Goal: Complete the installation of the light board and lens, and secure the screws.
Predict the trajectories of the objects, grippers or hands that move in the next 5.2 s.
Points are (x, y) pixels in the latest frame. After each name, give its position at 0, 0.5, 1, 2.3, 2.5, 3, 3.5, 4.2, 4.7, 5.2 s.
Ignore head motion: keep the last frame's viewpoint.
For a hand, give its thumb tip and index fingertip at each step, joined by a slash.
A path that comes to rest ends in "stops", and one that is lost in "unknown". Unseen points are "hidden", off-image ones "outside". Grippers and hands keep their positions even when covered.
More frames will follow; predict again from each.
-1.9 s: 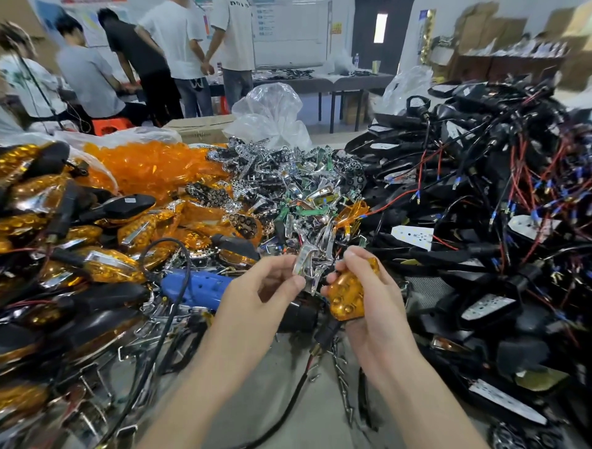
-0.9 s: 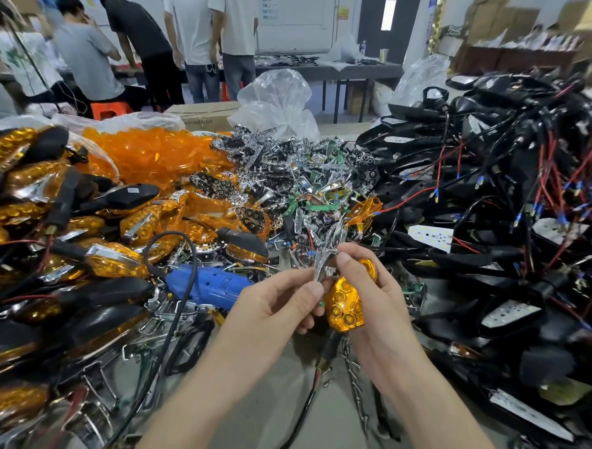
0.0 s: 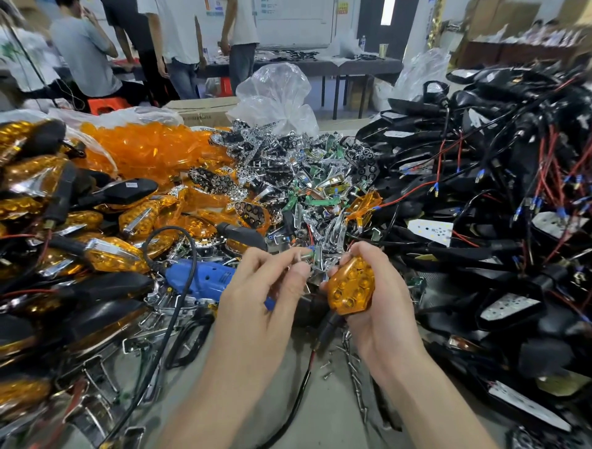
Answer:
amber and black turn signal with cable: (350, 288) (346, 279) (343, 281) (341, 283) (342, 285) (340, 286) (345, 278) (338, 277) (348, 284) (349, 285)
chrome trim piece: (303, 258) (326, 267) (328, 266) (319, 284) (322, 281) (326, 274) (333, 269) (327, 266) (337, 278) (336, 281)
left hand: (300, 262)/(309, 249) (326, 277)/(331, 241) (329, 278)/(333, 260) (330, 281)/(331, 271) (333, 280)/(334, 269) (334, 281)/(336, 270) (330, 277)/(339, 255) (321, 276)/(333, 254) (325, 284)/(338, 271) (336, 302)/(347, 271)
right hand: (354, 243)/(344, 250) (357, 248)/(341, 244) (351, 251)/(335, 249) (327, 264)/(329, 254) (327, 266)/(328, 256) (330, 265)/(327, 254) (348, 249)/(334, 246) (351, 246)/(326, 236) (336, 251)/(344, 246) (337, 250)/(343, 243)

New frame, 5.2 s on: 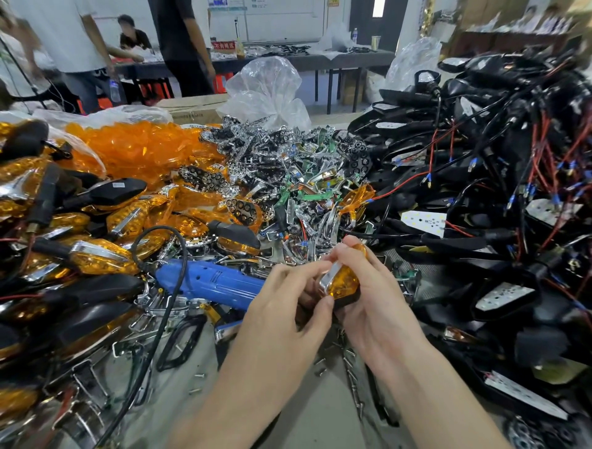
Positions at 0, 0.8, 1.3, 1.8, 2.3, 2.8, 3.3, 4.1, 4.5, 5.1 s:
chrome trim piece: (329, 277) (326, 275) (327, 276) (332, 271) (333, 270) (333, 268) (323, 283) (357, 286) (353, 295) (351, 289)
left hand: (330, 299)/(340, 266) (331, 305)/(337, 267) (328, 299)/(341, 266) (318, 266)/(328, 273) (334, 285)/(323, 282) (332, 287)/(324, 283) (323, 265)/(323, 276) (343, 298)/(336, 263) (358, 306)/(338, 250) (355, 299)/(336, 250)
right hand: (330, 245)/(336, 238) (331, 239)/(336, 234) (334, 242)/(341, 235) (334, 237)/(340, 228) (335, 239)/(343, 231) (336, 236)/(345, 231) (319, 243)/(327, 239) (344, 244)/(336, 234) (340, 232)/(335, 232) (343, 231)/(333, 232)

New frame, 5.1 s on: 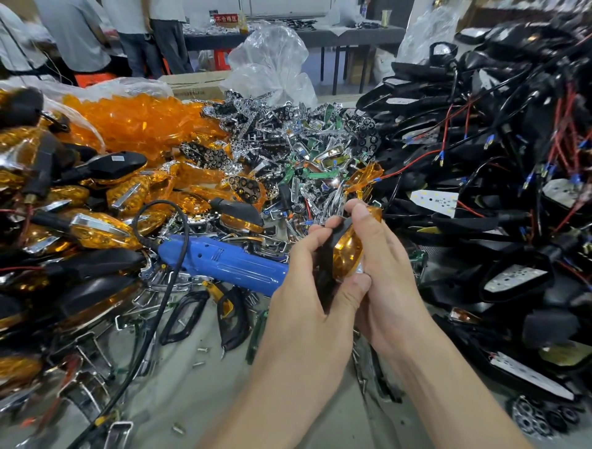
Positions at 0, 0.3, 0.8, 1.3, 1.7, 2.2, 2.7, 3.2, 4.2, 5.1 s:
amber and black turn signal with cable: (345, 251) (345, 249) (344, 235) (349, 243) (345, 248) (382, 265) (379, 266) (367, 258) (359, 260) (342, 265)
chrome trim piece: (360, 267) (357, 265) (343, 245) hidden hidden hidden hidden hidden hidden hidden
left hand: (363, 276)/(345, 226) (369, 276)/(346, 222) (349, 261)/(350, 224) (366, 268)/(356, 216) (362, 273)/(350, 215) (305, 325)/(319, 297) (283, 329)/(263, 273) (254, 311)/(269, 280) (246, 284)/(249, 281) (330, 234)/(336, 229)
right hand: (352, 207)/(342, 208) (354, 203)/(339, 215) (341, 215)/(329, 214) (344, 215)/(334, 211) (344, 212)/(326, 214) (383, 219)/(394, 232) (371, 220)/(373, 226) (360, 215)/(358, 220) (353, 208)/(347, 224) (335, 218)/(321, 214)

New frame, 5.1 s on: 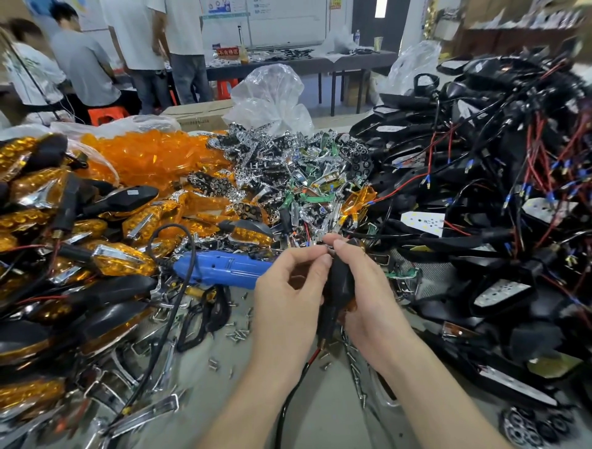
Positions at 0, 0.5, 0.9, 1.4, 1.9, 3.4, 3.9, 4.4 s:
amber and black turn signal with cable: (338, 285) (341, 284) (353, 280) (340, 295) (355, 282) (322, 292) stops
blue electric screwdriver: (238, 272) (238, 272) (238, 272) (261, 274) (226, 238) (161, 240) (169, 245) (177, 249)
small silver screw: (330, 251) (331, 253) hidden hidden hidden (309, 269) stops
left hand: (325, 257)/(330, 252) (329, 257)/(337, 249) (266, 260)/(266, 244) (247, 253)/(238, 256) (222, 219)/(226, 227) (166, 205)/(176, 208) unknown
right hand: (329, 242)/(317, 239) (330, 242)/(319, 240) (345, 237)/(334, 233) (320, 253)/(317, 262) (335, 239)/(329, 248) (317, 248)/(307, 270) stops

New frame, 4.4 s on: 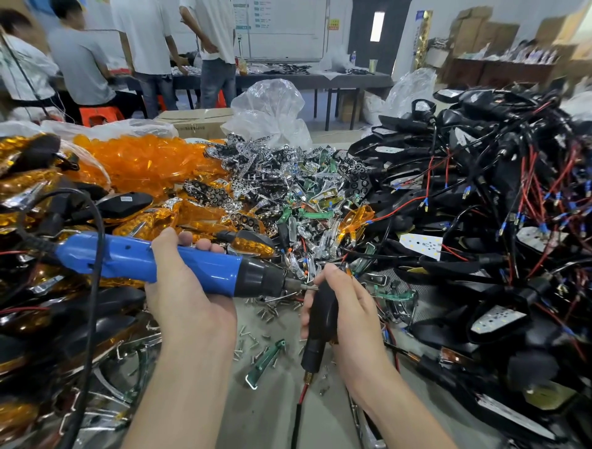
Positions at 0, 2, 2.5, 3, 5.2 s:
blue electric screwdriver: (176, 266) hidden hidden (183, 273) (180, 277)
right hand: (321, 269)/(309, 287) (320, 271)/(311, 291) (319, 278)/(312, 298) (308, 281)/(305, 298) (290, 294)/(297, 305)

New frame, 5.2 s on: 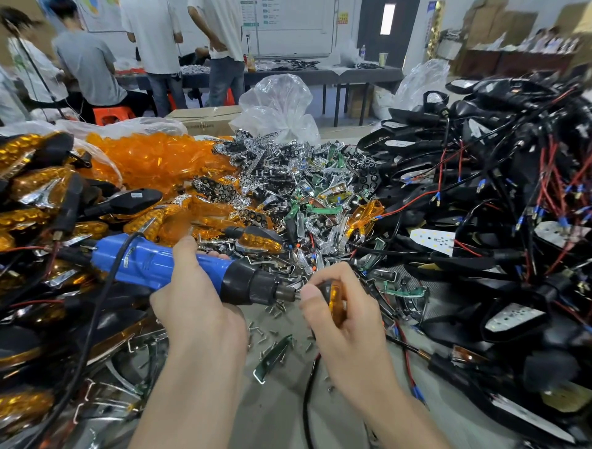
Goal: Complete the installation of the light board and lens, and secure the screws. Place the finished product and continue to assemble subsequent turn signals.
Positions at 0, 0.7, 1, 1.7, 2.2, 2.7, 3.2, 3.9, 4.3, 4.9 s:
amber and black turn signal with cable: (333, 302) (365, 290) (370, 290) (368, 298) (349, 280) (97, 135) outside outside hidden hidden
blue electric screwdriver: (188, 271) (182, 265) (207, 271) (216, 279) (204, 289) stops
left hand: (192, 237)/(191, 249) (183, 224)/(184, 236) (193, 249)/(197, 244) (238, 278)/(209, 252) (323, 319)/(326, 278) outside outside outside outside (353, 280)/(366, 256)
right hand: (299, 289)/(306, 300) (329, 277)/(332, 283) (370, 243)/(358, 266) (370, 251)/(360, 272) (378, 214)/(344, 253) (105, 56)/(131, 107) outside (48, 139)/outside (138, 193)/(102, 156) (366, 272)/(358, 249)

